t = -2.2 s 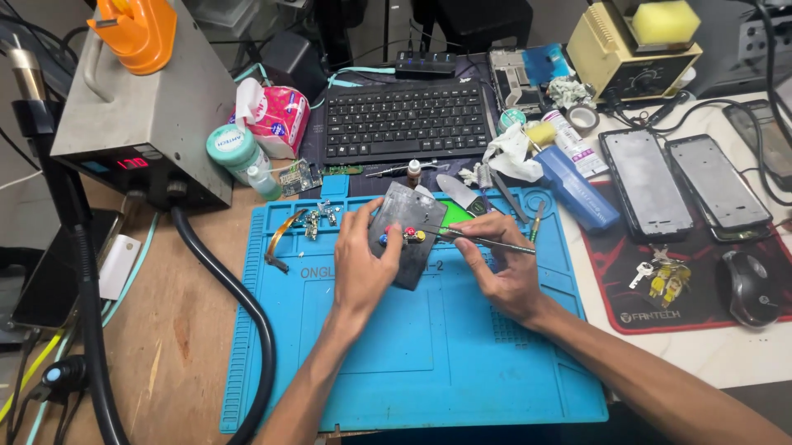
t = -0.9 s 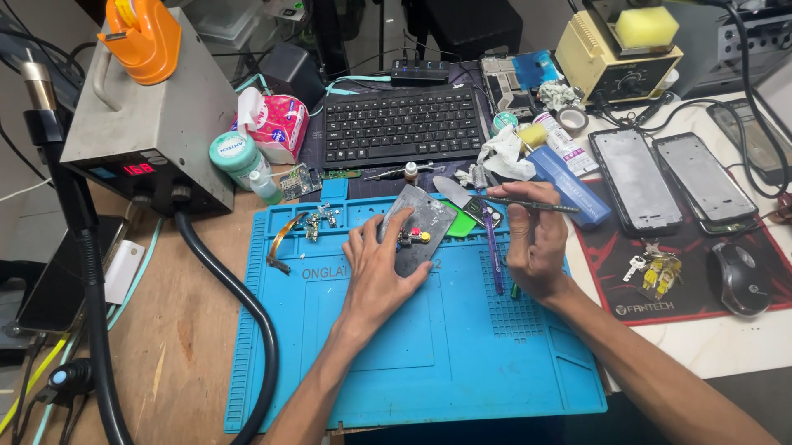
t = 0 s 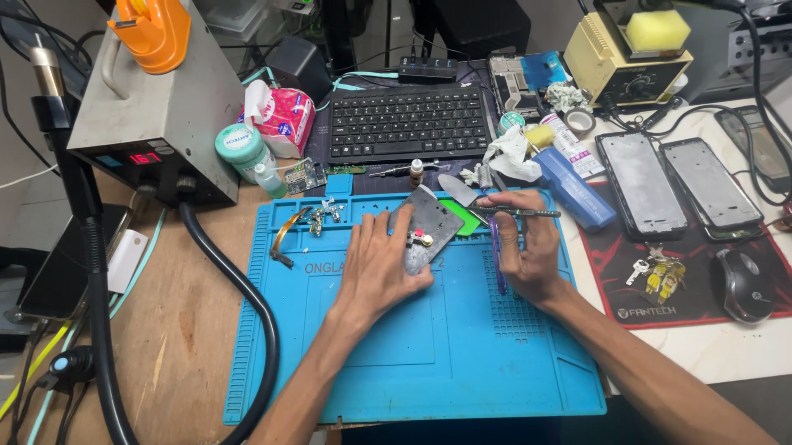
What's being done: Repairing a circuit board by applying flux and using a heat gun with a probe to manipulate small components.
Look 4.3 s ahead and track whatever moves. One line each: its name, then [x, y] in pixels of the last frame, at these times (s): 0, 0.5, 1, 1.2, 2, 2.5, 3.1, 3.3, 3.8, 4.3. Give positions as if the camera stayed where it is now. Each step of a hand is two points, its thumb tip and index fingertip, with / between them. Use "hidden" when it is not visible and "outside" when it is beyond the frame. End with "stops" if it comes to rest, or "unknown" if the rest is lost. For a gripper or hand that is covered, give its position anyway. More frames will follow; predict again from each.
dark metal board holder with colored knobs: [423, 229] [416, 225] [414, 227] [412, 228] [396, 231] [394, 230] [395, 228] [396, 229] [398, 229] [394, 222]
metal tweezers: [512, 211] [511, 218] [508, 218] [504, 217] [464, 193] [433, 183] [456, 233] [456, 224] [455, 220] [445, 234]
green plastic pry card: [463, 219] [463, 219] [463, 219] [463, 219] [463, 219] [463, 219] [463, 219] [447, 216] [450, 214] [444, 221]
white triangular pry pick: [423, 191] [423, 191] [423, 191] [423, 191] [423, 191] [422, 193] [441, 218] [442, 216] [442, 217] hidden
left hand: [427, 271]/[412, 208] [412, 265]/[407, 206] [400, 267]/[406, 206] [398, 272]/[405, 210] [393, 273]/[386, 205] [392, 271]/[387, 209] [393, 269]/[387, 212] [393, 269]/[390, 212] [392, 269]/[389, 212] [386, 262]/[379, 214]
right hand: [508, 211]/[495, 197] [505, 216]/[491, 207] [501, 217]/[487, 208] [498, 215]/[485, 207] [469, 199]/[457, 200] [434, 200]/[432, 195] [452, 238]/[450, 214] [454, 232]/[450, 209] [441, 232]/[453, 206] [452, 241]/[459, 224]

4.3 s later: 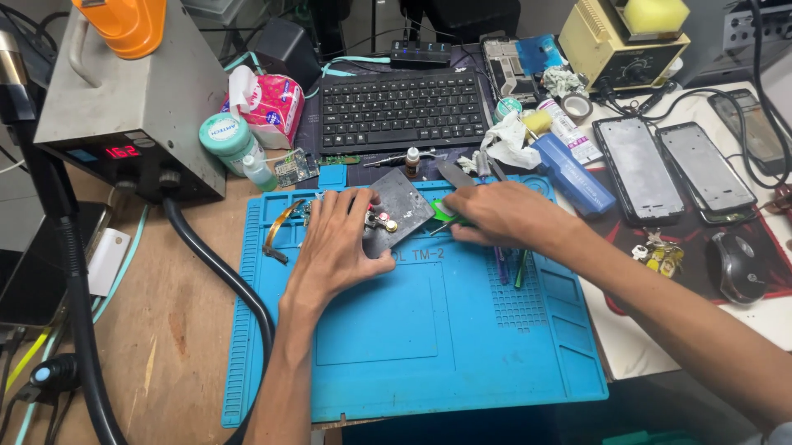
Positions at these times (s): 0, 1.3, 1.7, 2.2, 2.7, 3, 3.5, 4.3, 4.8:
dark metal board holder with colored knobs: [394, 213] [417, 217] stops
metal tweezers: [445, 224] [386, 176] [154, 196] [114, 202] [130, 207] [235, 272] [463, 134] [496, 186] [492, 188]
black heat gun handpiece with hose: [35, 142] [35, 142] [35, 142] [35, 142] outside outside [20, 107] [335, 178] [372, 154]
green plastic pry card: [443, 210] [492, 173] stops
left hand: [386, 254]/[378, 204] [266, 178]/[281, 191] [24, 227]/[112, 204] [32, 222]/[76, 204] outside/[15, 188] outside outside [266, 135]/[294, 125] [413, 100]/[394, 143]
right hand: [453, 230]/[460, 213] [378, 190]/[393, 205] [149, 210]/[180, 232] [110, 215]/[148, 240] [130, 220]/[163, 246] [245, 288]/[260, 279] [461, 151]/[441, 138] [481, 185]/[467, 171] [482, 190]/[466, 176]

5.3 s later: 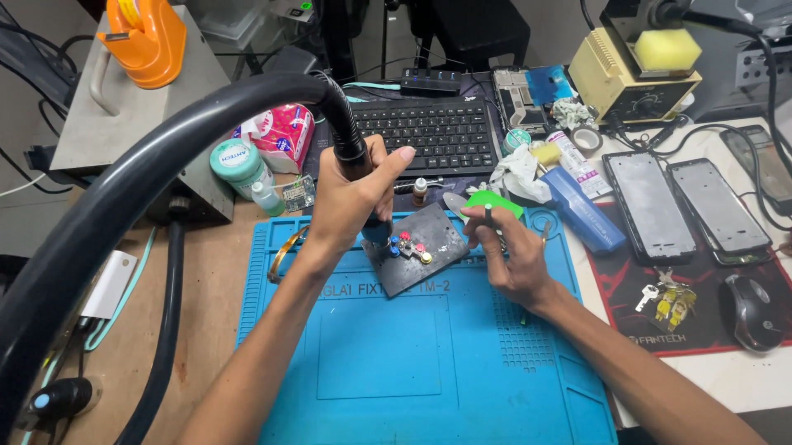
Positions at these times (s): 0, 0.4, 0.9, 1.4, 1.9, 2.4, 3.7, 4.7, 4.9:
black heat gun handpiece with hose: [364, 188] [354, 193] [358, 207] [357, 204] [358, 203] [351, 199] [343, 195] stops
left hand: [415, 151]/[385, 187] [408, 158]/[375, 203] [413, 170]/[377, 214] [411, 179]/[374, 214] [409, 173]/[380, 214] [397, 166]/[366, 209] [387, 159]/[362, 204] [390, 157]/[370, 206] [385, 154]/[367, 201]

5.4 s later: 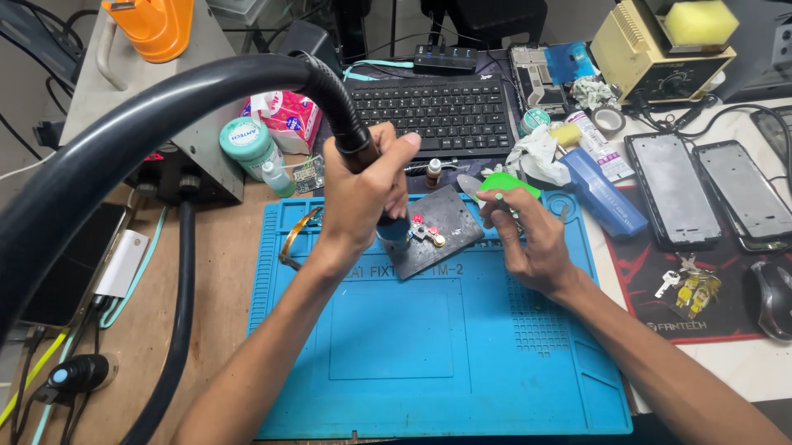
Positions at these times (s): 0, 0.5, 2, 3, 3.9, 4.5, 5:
metal tweezers: [502, 204] [507, 206] [505, 222] [494, 250] [483, 262] [491, 259] [491, 261]
black heat gun handpiece with hose: [370, 173] [359, 164] [392, 169] [389, 169] [388, 163] [394, 166] [394, 166]
left hand: [417, 138]/[393, 184] [402, 130]/[386, 179] [451, 140]/[395, 176] [443, 145]/[395, 178] [446, 138]/[396, 176] [454, 144]/[399, 179] [452, 144]/[400, 179]
right hand: [496, 210]/[479, 194] [501, 210]/[484, 195] [483, 220]/[503, 214] [464, 251]/[472, 240] [454, 257]/[459, 247] [463, 251]/[470, 243] [461, 255]/[471, 246]

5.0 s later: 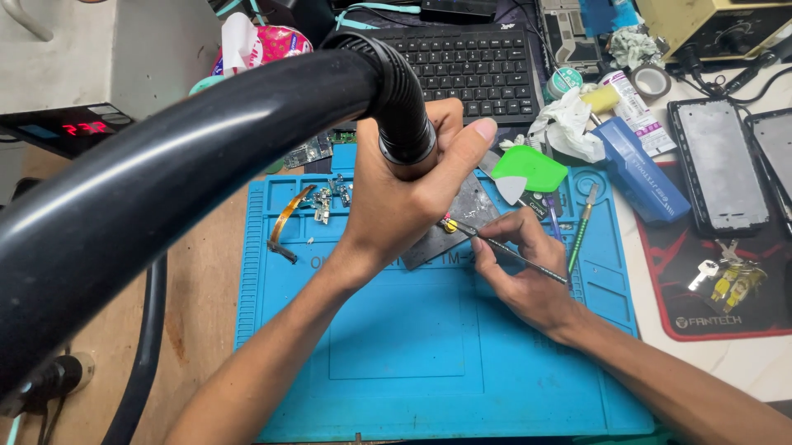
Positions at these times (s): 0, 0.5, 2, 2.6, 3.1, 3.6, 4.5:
black heat gun handpiece with hose: [408, 151] [400, 142] [419, 151] [417, 148] [413, 145] [426, 156] [415, 147]
left hand: [489, 121]/[416, 169] [479, 111]/[404, 159] [497, 124]/[427, 167] [494, 121]/[424, 166] [495, 117]/[420, 166] [506, 130]/[431, 171] [493, 119]/[420, 165]

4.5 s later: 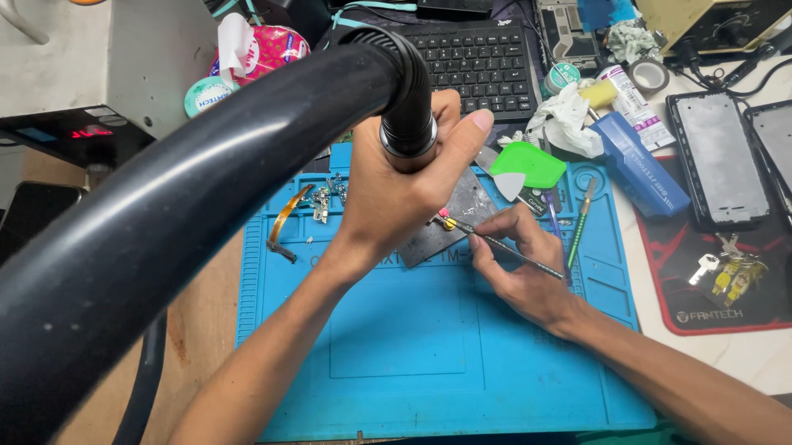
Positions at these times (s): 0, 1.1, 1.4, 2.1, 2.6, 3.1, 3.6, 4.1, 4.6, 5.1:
black heat gun handpiece with hose: [408, 145] [434, 164] [440, 168] [412, 148] [427, 159] [430, 161] [419, 151] [422, 151] [432, 162] [421, 154]
left hand: [487, 115]/[414, 162] [504, 137]/[446, 171] [510, 138]/[446, 172] [488, 118]/[419, 163] [501, 136]/[436, 173] [503, 134]/[441, 173] [494, 124]/[425, 168] [496, 127]/[427, 169] [508, 138]/[441, 176] [495, 125]/[429, 167]

